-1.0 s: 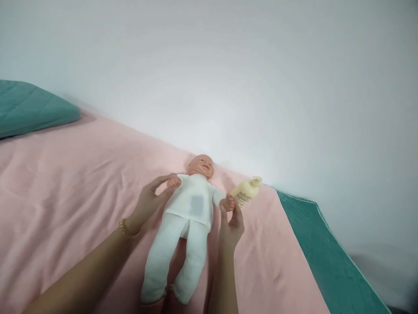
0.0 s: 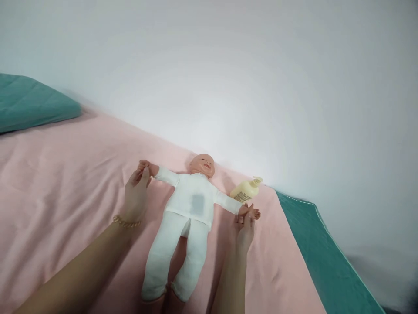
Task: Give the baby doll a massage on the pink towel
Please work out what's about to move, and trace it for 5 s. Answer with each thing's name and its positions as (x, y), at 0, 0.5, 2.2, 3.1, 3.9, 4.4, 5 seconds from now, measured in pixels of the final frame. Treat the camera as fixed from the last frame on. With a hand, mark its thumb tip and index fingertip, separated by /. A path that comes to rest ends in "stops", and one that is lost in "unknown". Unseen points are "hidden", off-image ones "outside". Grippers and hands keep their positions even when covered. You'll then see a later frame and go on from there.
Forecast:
right hand: (235, 200)/(236, 198) (204, 211)/(206, 199) (236, 199)/(240, 193) (204, 209)/(203, 197) (244, 210)/(248, 207) (249, 212)/(246, 208) (205, 210)/(206, 199)

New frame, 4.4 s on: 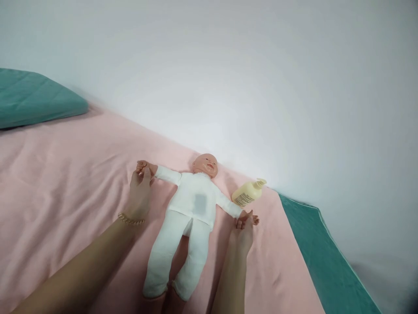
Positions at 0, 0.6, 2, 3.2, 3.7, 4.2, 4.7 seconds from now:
left hand: (148, 167)/(150, 167) (188, 198)/(198, 196) (144, 169)/(145, 169) (188, 198)/(194, 194) (146, 168)/(149, 171) (151, 167)/(149, 161) (188, 200)/(199, 196)
right hand: (251, 214)/(249, 210) (208, 210)/(209, 199) (250, 215)/(249, 216) (211, 208)/(215, 200) unknown

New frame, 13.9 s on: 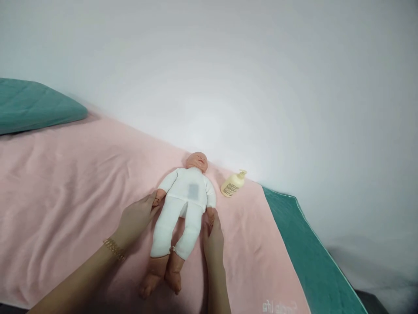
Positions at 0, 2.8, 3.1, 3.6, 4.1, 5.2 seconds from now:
right hand: (209, 219)/(206, 210) (209, 213)/(212, 206) (218, 212)/(219, 209) (234, 203)/(228, 206) (233, 204)/(232, 202) (225, 203)/(228, 204)

